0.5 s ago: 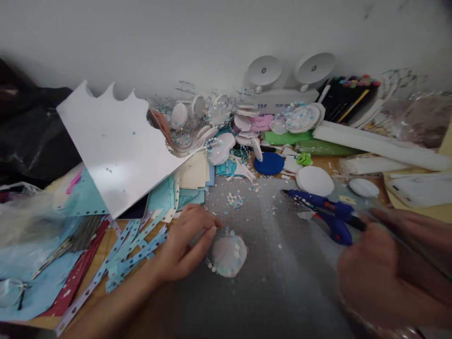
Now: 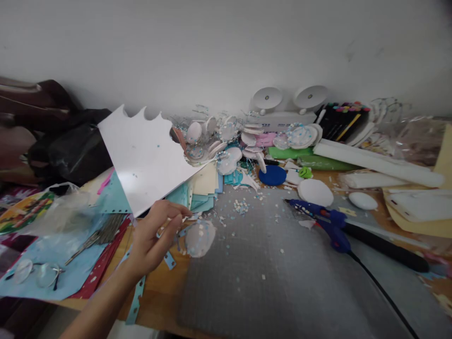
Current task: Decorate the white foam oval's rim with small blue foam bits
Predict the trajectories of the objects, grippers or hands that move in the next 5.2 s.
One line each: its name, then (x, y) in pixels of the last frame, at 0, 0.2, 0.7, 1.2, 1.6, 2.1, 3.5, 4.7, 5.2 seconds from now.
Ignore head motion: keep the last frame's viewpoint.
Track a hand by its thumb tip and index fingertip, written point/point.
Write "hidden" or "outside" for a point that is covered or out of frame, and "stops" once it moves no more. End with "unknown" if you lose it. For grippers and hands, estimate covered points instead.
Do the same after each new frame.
white foam oval with decorated rim: (199, 237) (190, 239) (251, 278) (246, 275) stops
teal tweezers: hidden hidden (309, 224) (285, 229) (276, 236) (310, 214) (275, 217) (275, 235) (275, 236)
left hand: (179, 221)/(185, 225) (168, 222)/(173, 225) (244, 258)/(250, 261) (228, 222)/(230, 221) (231, 227)/(227, 234) (195, 207)/(190, 219) (214, 211)/(220, 211) (232, 229)/(236, 234) (232, 232)/(235, 238)

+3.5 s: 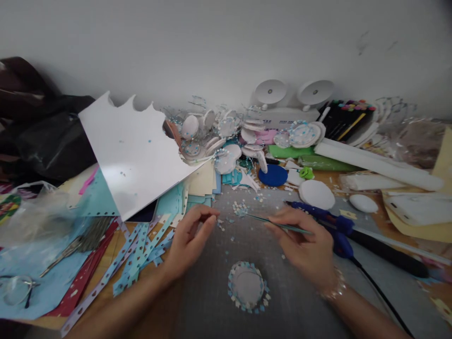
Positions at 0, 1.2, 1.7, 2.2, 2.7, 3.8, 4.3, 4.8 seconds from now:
teal tweezers: (281, 225) (282, 247) (282, 248) (283, 247) (281, 248) (238, 244) (222, 262) (221, 262)
small blue foam bit: hidden (237, 236) (238, 239) (239, 242) (240, 244) hidden (224, 217) (232, 222)
left hand: (213, 217)/(219, 216) (233, 238)/(237, 244) (233, 241)/(237, 247) (234, 242)/(236, 249) (235, 242)/(237, 250) (237, 245)/(233, 266) (228, 239)/(229, 257) (231, 242)/(226, 260)
right hand: (268, 225)/(269, 225) (274, 249)/(280, 249) (273, 249)/(278, 250) (274, 247)/(281, 249) (275, 248)/(282, 250) (254, 275)/(236, 270) (310, 273)/(308, 265) (322, 227)/(327, 229)

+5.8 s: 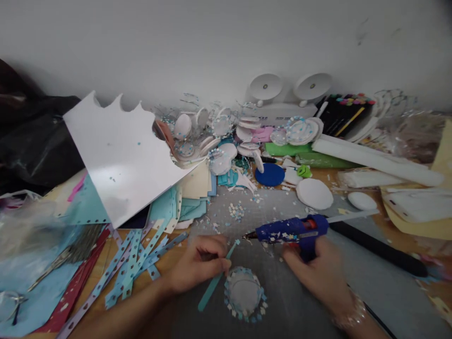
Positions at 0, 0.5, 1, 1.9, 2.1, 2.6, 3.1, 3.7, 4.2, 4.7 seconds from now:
white foam oval with decorated rim: (244, 294) (244, 294) (244, 294) (244, 294) (244, 294) (244, 294) (244, 294) (250, 266) (246, 279) (245, 278)
teal tweezers: (217, 278) (218, 277) (217, 277) (207, 284) (197, 306) (233, 327) (306, 270) (303, 237) (294, 249) (293, 250)
blue hot glue gun: (293, 231) (294, 232) (293, 233) (322, 223) (325, 225) stops
small blue foam bit: (237, 242) (239, 242) (238, 242) (221, 234) (211, 250) hidden hidden (266, 247) (258, 265) (257, 265)
left hand: (236, 263)/(221, 280) (238, 263)/(222, 282) (235, 264)/(220, 280) (219, 257)/(218, 279) (211, 266)/(207, 289) (231, 277)/(235, 302) (237, 261)/(242, 274) (244, 260)/(247, 266) (242, 259)/(244, 261) (241, 259)/(245, 262)
right hand: (287, 242)/(297, 254) (287, 243)/(298, 256) (289, 244)/(299, 257) (318, 235)/(322, 225) (326, 245)/(332, 230) outside/(278, 318) (283, 263)/(278, 263) (300, 237)/(294, 236) (289, 246)/(286, 250) (287, 247)/(284, 253)

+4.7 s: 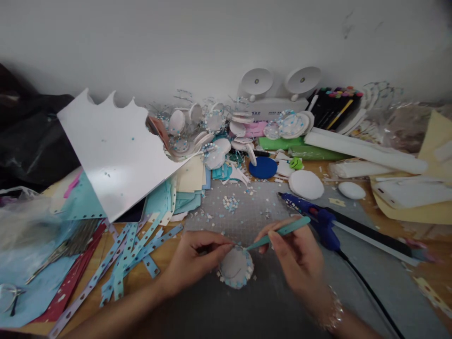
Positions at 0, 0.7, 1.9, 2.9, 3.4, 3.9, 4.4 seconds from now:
white foam oval with decorated rim: (236, 266) (236, 267) (239, 293) (224, 279) stops
teal tweezers: (278, 234) (278, 235) (291, 228) (284, 231) (282, 240) (271, 245) (270, 246)
small blue foam bit: hidden hidden hidden hidden (239, 234) (229, 243) (228, 244)
left hand: (231, 247)/(236, 250) (232, 249)/(238, 253) (237, 272)/(245, 274) (235, 258)/(240, 255) (228, 246)/(233, 240) (229, 246)/(232, 247) (226, 245)/(230, 248)
right hand: (272, 232)/(270, 237) (271, 234)/(270, 238) (272, 223)/(277, 222) (268, 228)/(270, 231) (271, 239)/(275, 240) (260, 246)/(265, 247) (263, 247)/(267, 245)

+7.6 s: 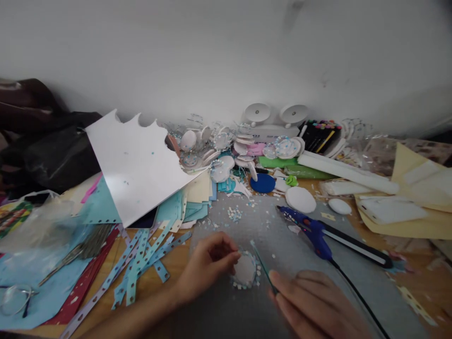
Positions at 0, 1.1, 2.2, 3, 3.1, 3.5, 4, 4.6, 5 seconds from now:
teal tweezers: (266, 270) (218, 259) (226, 273) (226, 277) (227, 277) (226, 277) (225, 277) (224, 294) (261, 291)
blue hot glue gun: (307, 226) (307, 226) (286, 232) (288, 234) (288, 234) (287, 235) (310, 216) (311, 220) (311, 220)
small blue foam bit: (252, 243) (224, 221) (237, 236) (239, 242) (239, 242) (239, 242) (233, 238) hidden hidden
left hand: (242, 253)/(237, 254) (228, 231)/(223, 253) (237, 248)/(226, 272) (239, 255)/(227, 276) (239, 256)/(227, 277) (239, 258)/(227, 278) (237, 249)/(226, 275) (229, 246)/(231, 273) (258, 240)/(251, 269)
right hand: (277, 298)/(259, 302) (328, 259)/(329, 254) (278, 243)/(286, 256) (281, 245)/(287, 258) (281, 245)/(287, 257) (278, 243)/(283, 247) (305, 225)/(310, 226) (320, 261)/(327, 253) (265, 271)/(250, 262)

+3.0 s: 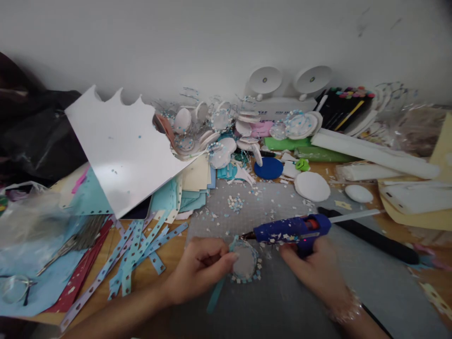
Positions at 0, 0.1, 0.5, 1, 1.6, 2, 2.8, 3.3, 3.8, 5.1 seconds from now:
white foam oval with decorated rim: (243, 261) (243, 261) (243, 261) (243, 261) (243, 261) (243, 261) (241, 270) (241, 276) stops
teal tweezers: (221, 278) (221, 278) (221, 278) (219, 281) (215, 303) (260, 303) (282, 227) (277, 232) (276, 233) (273, 229)
blue hot glue gun: (295, 230) (295, 230) (293, 231) (321, 207) (322, 212) stops
small blue foam bit: (237, 238) (237, 238) (237, 238) (229, 236) hidden hidden (251, 246) (248, 254) stops
left hand: (235, 254)/(222, 276) (235, 255)/(222, 277) (236, 258)/(222, 278) (233, 250)/(220, 276) (223, 248)/(225, 276) (258, 242)/(248, 275) (240, 254)/(243, 263) stops
right hand: (285, 240)/(292, 255) (285, 240)/(291, 253) (282, 237)/(287, 241) (314, 216)/(319, 217) (330, 259)/(339, 248) (266, 277)/(248, 268) (272, 230)/(271, 231) (268, 235)/(268, 235) (267, 235)/(267, 237) (270, 231)/(267, 230)

